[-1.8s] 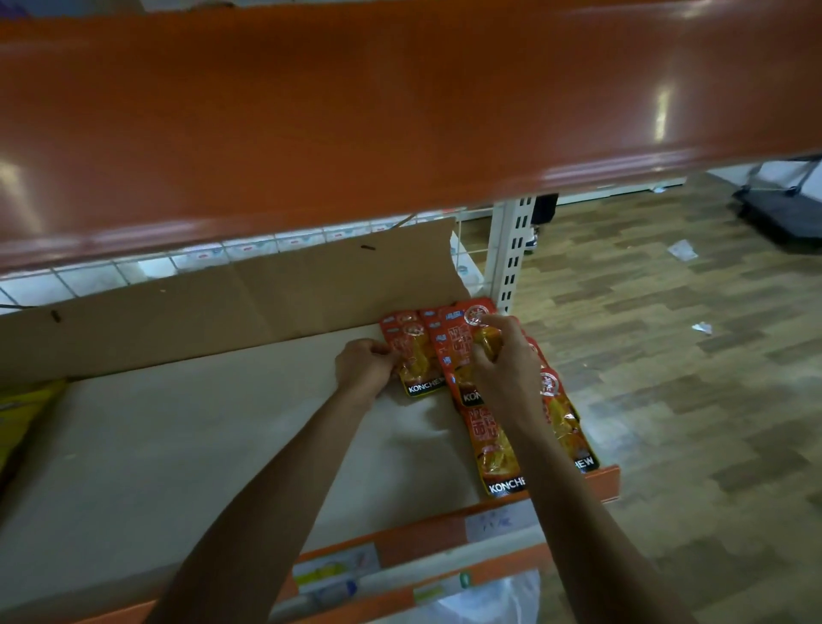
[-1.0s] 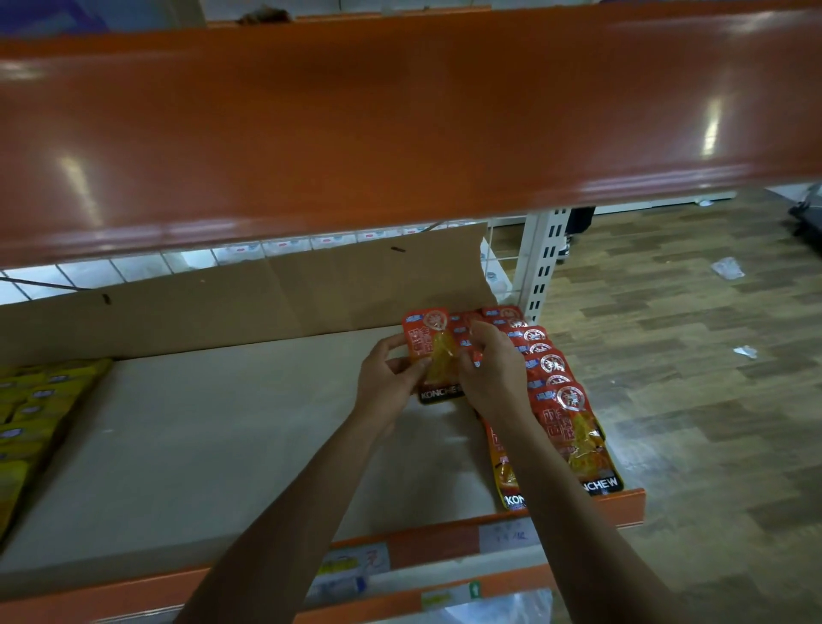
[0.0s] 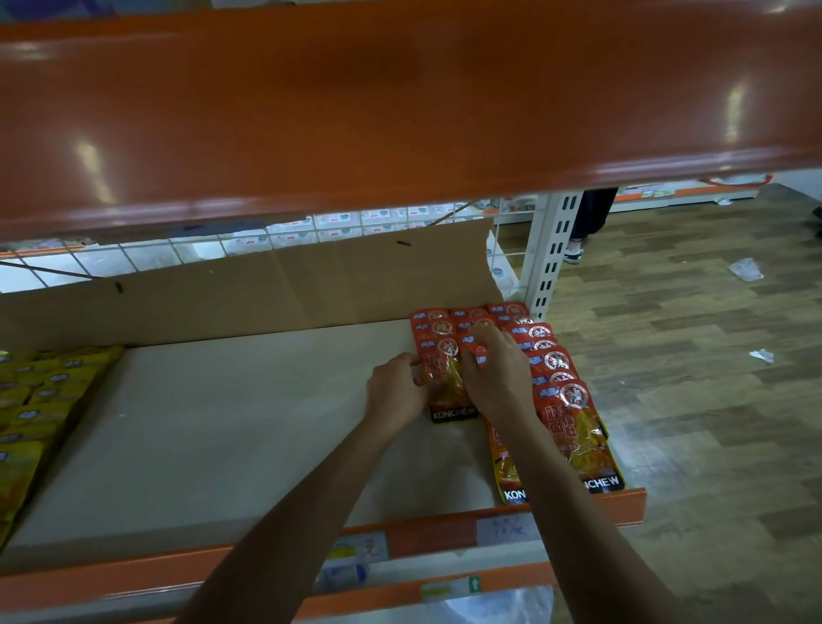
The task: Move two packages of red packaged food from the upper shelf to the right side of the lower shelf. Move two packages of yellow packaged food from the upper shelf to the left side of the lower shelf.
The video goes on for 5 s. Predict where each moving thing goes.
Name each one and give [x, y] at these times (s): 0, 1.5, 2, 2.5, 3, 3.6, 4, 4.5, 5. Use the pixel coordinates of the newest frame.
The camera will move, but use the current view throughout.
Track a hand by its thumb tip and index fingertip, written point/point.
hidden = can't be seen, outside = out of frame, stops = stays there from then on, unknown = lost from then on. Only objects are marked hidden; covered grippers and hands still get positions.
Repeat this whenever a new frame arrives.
left hand: [447, 373]/[421, 354] outside outside outside outside outside outside outside outside
right hand: [465, 347]/[470, 326] outside outside outside outside outside outside outside outside

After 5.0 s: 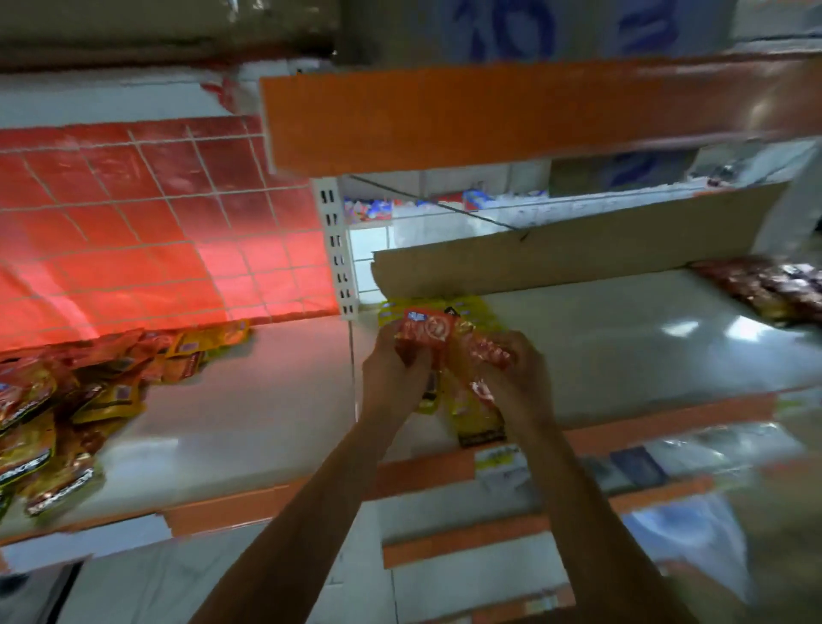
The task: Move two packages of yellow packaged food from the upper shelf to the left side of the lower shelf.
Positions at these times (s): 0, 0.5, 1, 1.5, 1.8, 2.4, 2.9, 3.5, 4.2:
red snack packet: [423, 352] [647, 350] [732, 322] [785, 304] [784, 299] [790, 291] [786, 311] [809, 282] [809, 282]
red snack packet: [478, 362] [731, 359] [806, 339] outside outside outside outside outside [808, 326]
left hand: [424, 346]/[408, 320] [636, 342]/[616, 322] [715, 307]/[705, 306] [758, 298]/[752, 296] [755, 294]/[756, 293] [769, 274]/[780, 293] [775, 293]/[740, 285] [817, 285]/[795, 272] [793, 315]/[761, 307]
right hand: [465, 355]/[479, 340] [734, 354]/[748, 364] [818, 312]/[815, 311] outside outside outside outside outside outside

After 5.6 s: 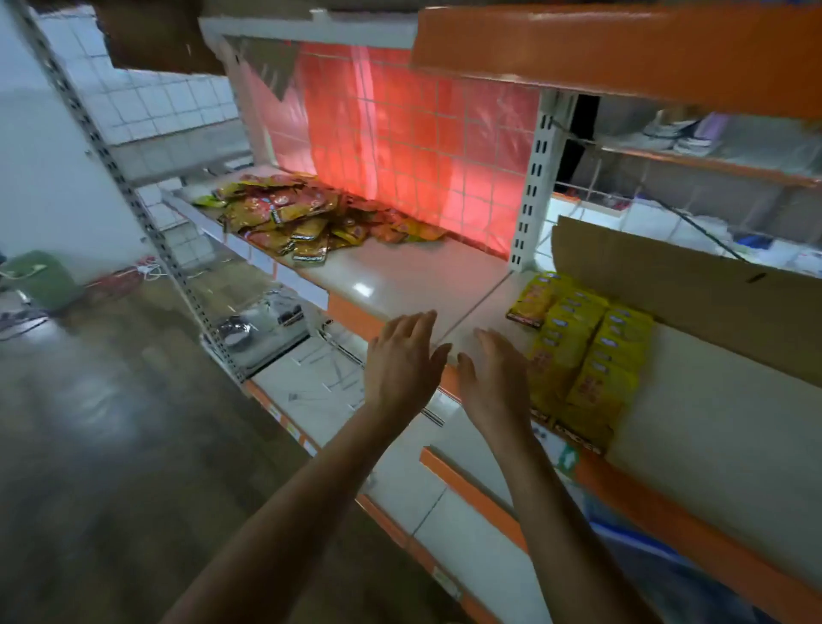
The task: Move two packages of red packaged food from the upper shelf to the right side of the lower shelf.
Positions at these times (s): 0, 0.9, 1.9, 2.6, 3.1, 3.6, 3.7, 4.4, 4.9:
red snack packet: hidden hidden [326, 191] [482, 312] [745, 506] outside outside outside outside
red snack packet: hidden hidden [348, 204] [517, 344] outside outside outside outside outside
left hand: [446, 339]/[432, 304] [296, 215]/[293, 206] [343, 202]/[341, 198] [493, 312]/[501, 308] [748, 486]/[729, 482] outside outside outside outside
right hand: [462, 355]/[474, 335] [323, 232]/[334, 227] [368, 233]/[382, 227] [524, 372]/[545, 362] outside outside outside outside outside

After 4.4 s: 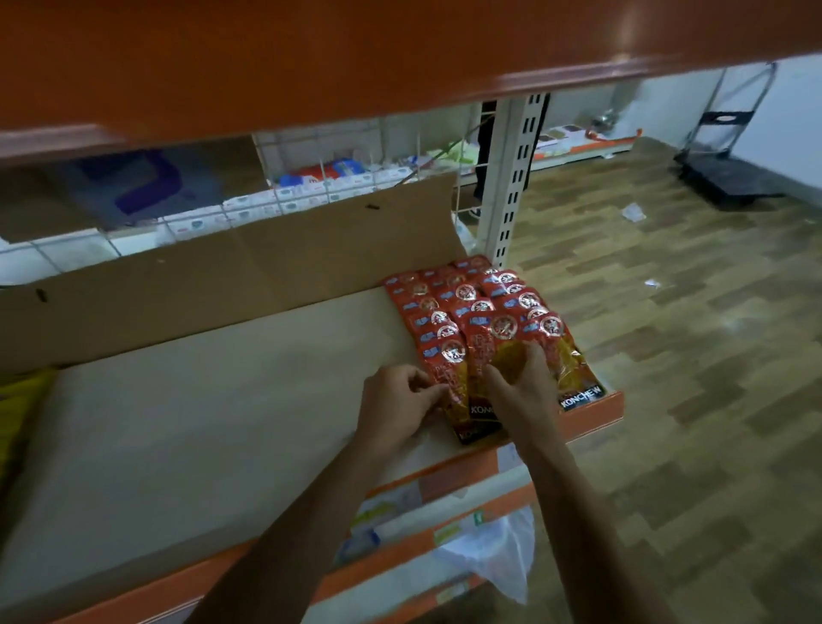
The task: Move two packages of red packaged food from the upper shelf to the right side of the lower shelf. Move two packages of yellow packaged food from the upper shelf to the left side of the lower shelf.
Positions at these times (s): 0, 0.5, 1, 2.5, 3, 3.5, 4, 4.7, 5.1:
red snack packet: [455, 389] [458, 407] stops
red snack packet: [495, 363] [467, 345] [378, 321] [369, 302] stops
left hand: [447, 384]/[435, 388] [421, 355]/[415, 377] [380, 329]/[354, 305] [85, 466]/[66, 424] outside outside outside outside outside
right hand: [484, 362]/[505, 344] [459, 347]/[474, 326] [423, 328]/[423, 298] [104, 474]/[105, 417] outside outside outside outside outside

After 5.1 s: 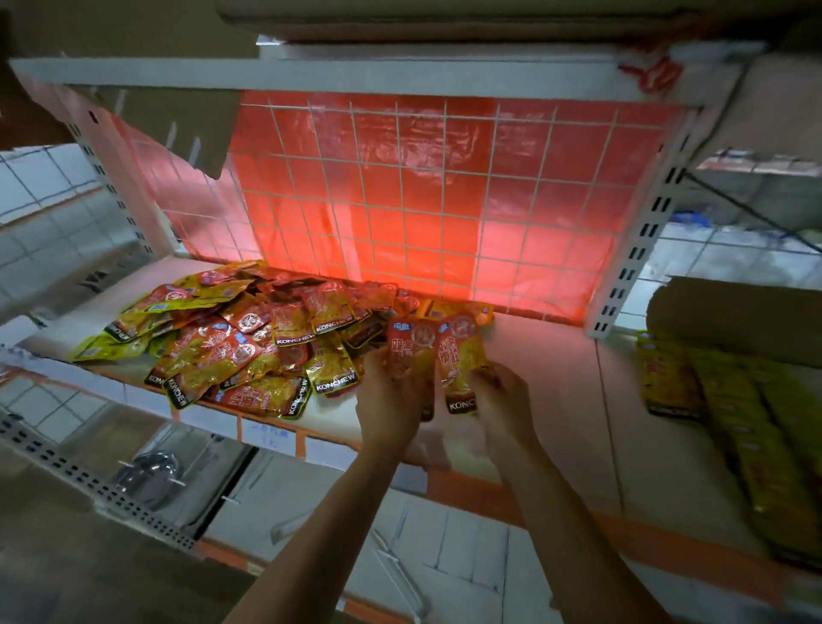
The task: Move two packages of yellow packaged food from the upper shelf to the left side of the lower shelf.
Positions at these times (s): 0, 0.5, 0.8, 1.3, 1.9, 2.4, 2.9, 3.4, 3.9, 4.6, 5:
red snack packet: [412, 364] [562, 378] [772, 440] outside outside outside outside outside outside outside hidden
red snack packet: [460, 363] [639, 399] outside outside outside outside outside outside outside outside outside
left hand: [426, 352]/[399, 355] [560, 380]/[542, 363] [775, 445]/[752, 424] outside outside outside outside outside outside outside outside
right hand: [468, 376]/[460, 380] [611, 419]/[628, 388] outside outside outside outside outside outside outside outside outside

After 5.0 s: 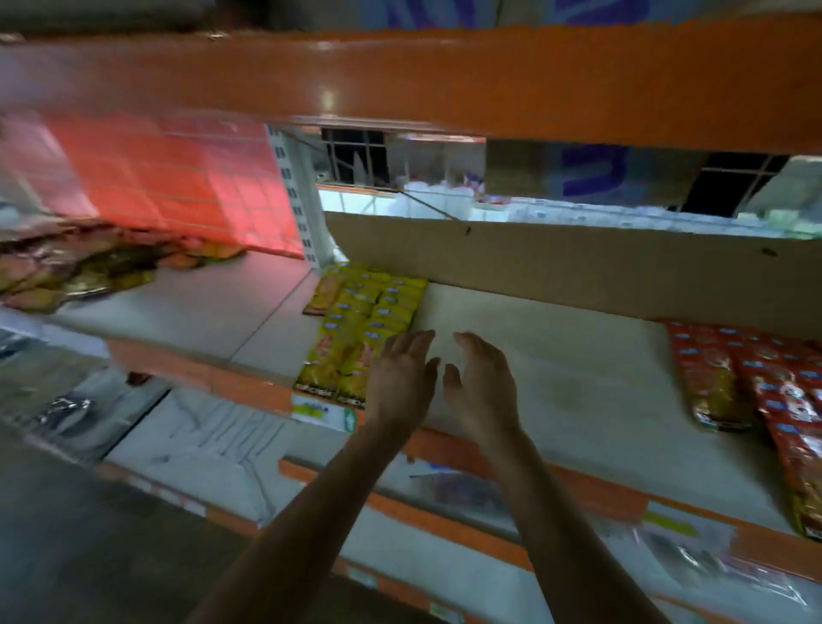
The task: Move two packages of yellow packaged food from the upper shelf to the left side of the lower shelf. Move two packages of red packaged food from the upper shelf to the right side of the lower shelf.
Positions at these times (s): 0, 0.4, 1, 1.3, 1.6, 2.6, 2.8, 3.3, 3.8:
red snack packet: hidden hidden [161, 255] [161, 255] [175, 261] [179, 294] [196, 299] [295, 302] [349, 305]
yellow snack packet: [216, 250] [216, 250] [216, 250] [216, 250] [222, 254] [249, 295] [282, 298] [363, 281] [345, 262]
orange-yellow snack packet: hidden hidden hidden [179, 241] [192, 249] [222, 258] stops
left hand: [432, 360]/[428, 332] [228, 353]/[216, 325] [158, 291]/[148, 265] [169, 269]/[169, 249] [183, 266]/[187, 258] [192, 298]/[197, 292] [214, 308]/[217, 295] [307, 302]/[305, 310] [331, 290]/[339, 283]
right hand: [449, 360]/[457, 329] [251, 374]/[258, 343] [191, 293]/[199, 272] [200, 265]/[208, 239] [209, 263]/[212, 246] [235, 316]/[236, 291] [273, 310]/[287, 288] [345, 288]/[348, 281] [351, 295]/[358, 287]

